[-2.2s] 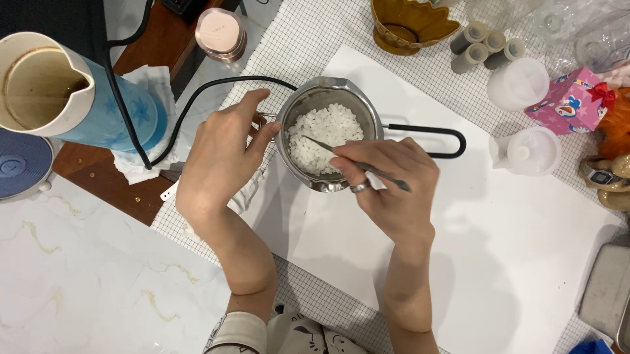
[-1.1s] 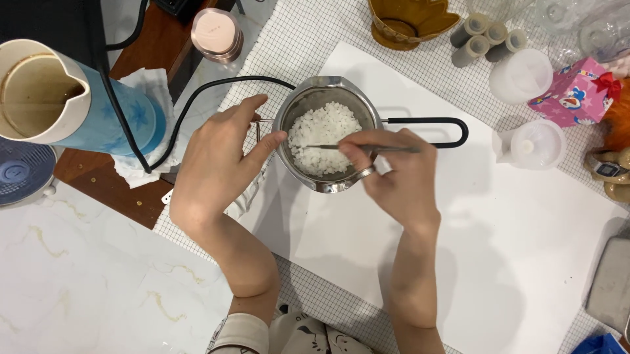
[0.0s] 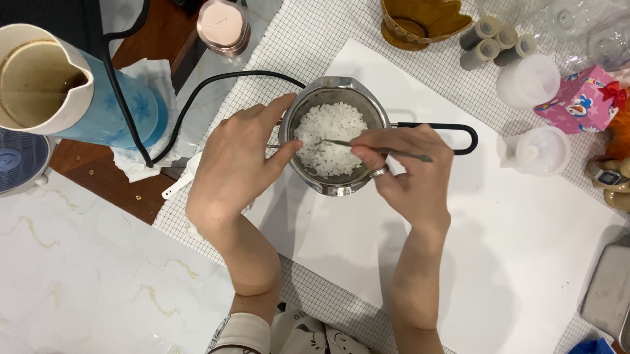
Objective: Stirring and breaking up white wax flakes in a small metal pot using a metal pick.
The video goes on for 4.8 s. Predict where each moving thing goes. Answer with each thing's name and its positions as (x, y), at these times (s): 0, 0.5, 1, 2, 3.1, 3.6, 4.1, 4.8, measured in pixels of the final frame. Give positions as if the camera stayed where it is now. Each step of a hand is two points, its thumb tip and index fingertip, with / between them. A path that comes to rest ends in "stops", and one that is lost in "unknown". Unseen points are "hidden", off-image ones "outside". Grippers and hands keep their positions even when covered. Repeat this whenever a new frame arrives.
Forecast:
long metal pick: (379, 149) (420, 144) (457, 173) (442, 165) (438, 165) (448, 165) (471, 173) (459, 170)
left hand: (298, 142)/(296, 96) (297, 212)/(347, 193) (310, 216)/(347, 186) (307, 223)/(344, 187) (307, 221)/(344, 188) (368, 271)/(373, 226) (320, 202)/(344, 185) (317, 205)/(341, 187)
right hand: (355, 144)/(356, 145) (406, 131)/(401, 136) (433, 156)/(428, 163) (417, 150)/(418, 162) (413, 150)/(411, 163) (423, 151)/(415, 157) (445, 159)/(437, 166) (432, 158)/(426, 166)

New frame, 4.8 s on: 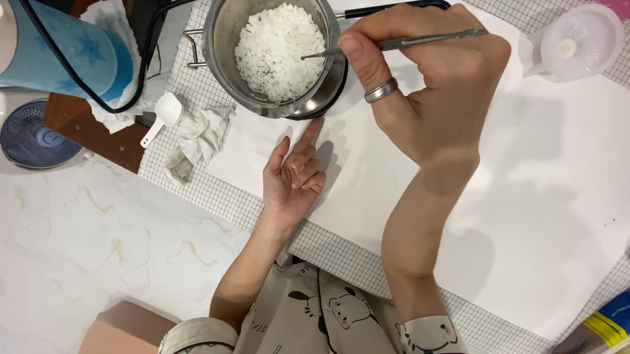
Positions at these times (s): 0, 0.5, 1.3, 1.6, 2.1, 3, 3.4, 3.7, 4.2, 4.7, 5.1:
long metal pick: (396, 44) (391, 44) (386, 44) (386, 46) (386, 44) (381, 44) (376, 46) (384, 46) (390, 46) stops
left hand: (288, 140)/(318, 120) (283, 137)/(317, 119) (287, 144)/(327, 130) (288, 135)/(326, 117) (284, 135)/(325, 119) (268, 137)/(313, 121) (267, 136)/(318, 122) (276, 134)/(325, 118) (259, 141)/(310, 123) (258, 140)/(309, 124) (256, 139)/(305, 126)
right hand: (347, 26)/(356, 48) (342, 25)/(353, 52) (336, 24)/(350, 52) (336, 27)/(346, 49) (336, 24)/(348, 49) (333, 24)/(344, 48) (328, 29)/(341, 48) (334, 26)/(349, 57) (339, 27)/(351, 49) stops

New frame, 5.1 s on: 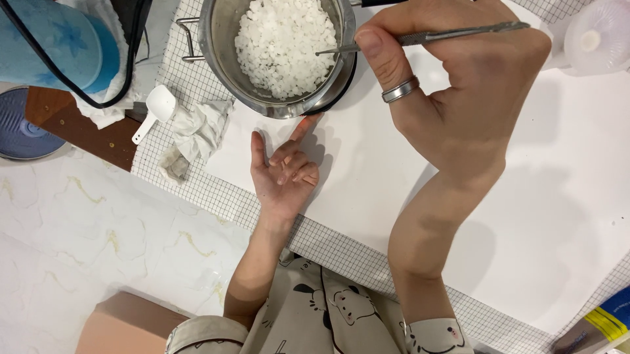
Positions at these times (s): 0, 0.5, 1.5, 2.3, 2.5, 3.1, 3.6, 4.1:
long metal pick: (419, 38) (417, 37) (409, 36) (374, 1) (366, 33) (312, 83) (354, 27) (310, 86)
left hand: (256, 133)/(309, 119) (256, 134)/(305, 119) (273, 127)/(324, 111) (149, 60)/(223, 145) outside (236, 36)/(193, 62) (229, 51)/(208, 7) (222, 50)/outside
right hand: (366, 13)/(375, 45) (360, 16)/(373, 47) (356, 15)/(368, 47) outside (331, 14)/(330, 22) (268, 80)/(277, 81) (319, 17)/(316, 16) (268, 77)/(280, 93)

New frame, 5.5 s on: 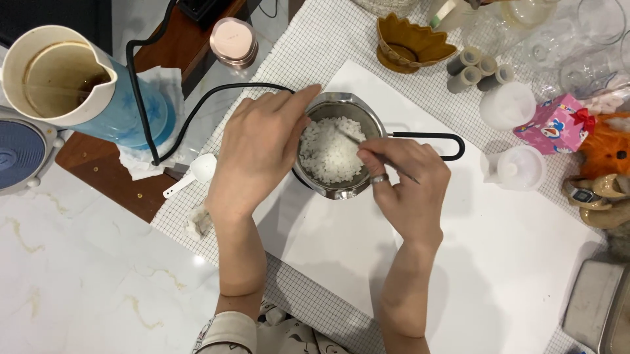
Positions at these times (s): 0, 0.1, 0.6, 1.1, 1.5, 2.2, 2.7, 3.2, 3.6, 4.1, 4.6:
long metal pick: (380, 157) (389, 162) (449, 163) (473, 167) (471, 172) (500, 187) (487, 190) (467, 194) (465, 199) (434, 167) (397, 189)
left hand: (300, 116)/(316, 91) (305, 122)/(333, 100) (374, 161)/(376, 146) (365, 152)/(361, 153) (358, 149)/(356, 157) (340, 141)/(347, 146) (340, 145)/(355, 146) (340, 144)/(350, 144) (332, 142)/(348, 145) (324, 135)/(323, 147) (323, 138)/(307, 155)
right hand: (367, 149)/(365, 147) (373, 153)/(372, 156) (473, 155)/(452, 169) (505, 157)/(473, 167) (499, 163)/(473, 171) (557, 193)/(518, 193) (509, 194)/(484, 187) (481, 202)/(463, 190) (479, 208)/(458, 196) (419, 157)/(414, 158) (374, 177)/(379, 186)

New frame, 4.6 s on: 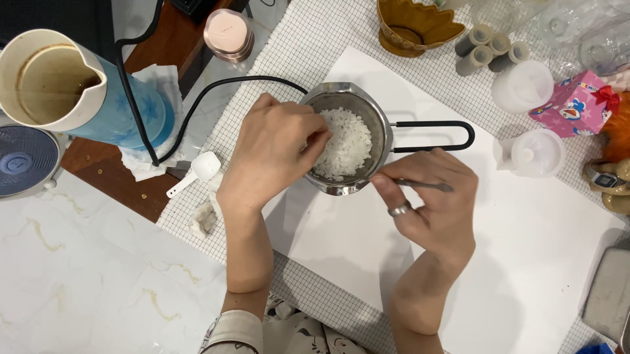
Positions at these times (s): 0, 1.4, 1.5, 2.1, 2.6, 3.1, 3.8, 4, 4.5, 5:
long metal pick: (402, 182) (372, 163) (392, 168) (417, 141) (463, 168) (469, 167) (466, 172) (463, 171) (462, 168) (409, 179)
left hand: (322, 131)/(306, 149) (305, 112)/(327, 99) (312, 122)/(323, 107) (307, 118)/(320, 116) (337, 140)/(342, 145) (354, 130)/(347, 137) (346, 133)/(363, 129) (357, 143)/(362, 136) (349, 133)/(345, 144) (343, 131)/(334, 146)
right hand: (376, 170)/(382, 179) (355, 154)/(353, 160) (372, 158)/(372, 164) (402, 125)/(391, 129) (452, 146)/(438, 156) (458, 147)/(442, 158) (457, 154)/(437, 163) (454, 154)/(435, 163) (455, 150)/(434, 160) (385, 160)/(392, 176)

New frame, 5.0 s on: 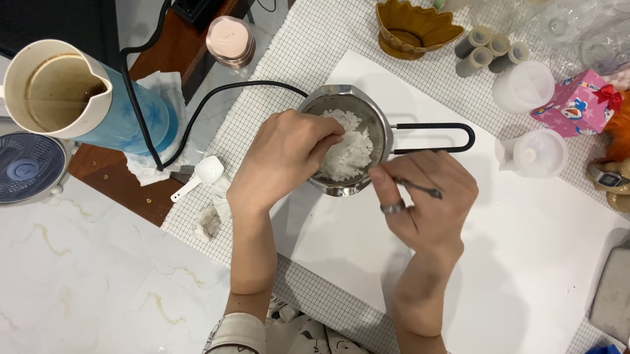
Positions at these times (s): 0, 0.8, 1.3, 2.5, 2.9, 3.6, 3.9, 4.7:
long metal pick: (400, 181) (445, 165) (458, 170) (445, 170) (448, 172) (444, 170) (444, 171) (379, 166)
left hand: (337, 134)/(328, 150) (348, 154)/(351, 149) (346, 138)/(328, 146) (350, 126)/(331, 143) (346, 126)/(332, 146) (343, 132)/(320, 146) (300, 140)/(334, 130) (337, 128)/(310, 152)
right hand: (376, 163)/(384, 178) (431, 148)/(418, 156) (448, 153)/(431, 161) (432, 154)/(422, 163) (437, 155)/(423, 164) (432, 157)/(421, 164) (433, 155)/(421, 164) (360, 164)/(360, 166)

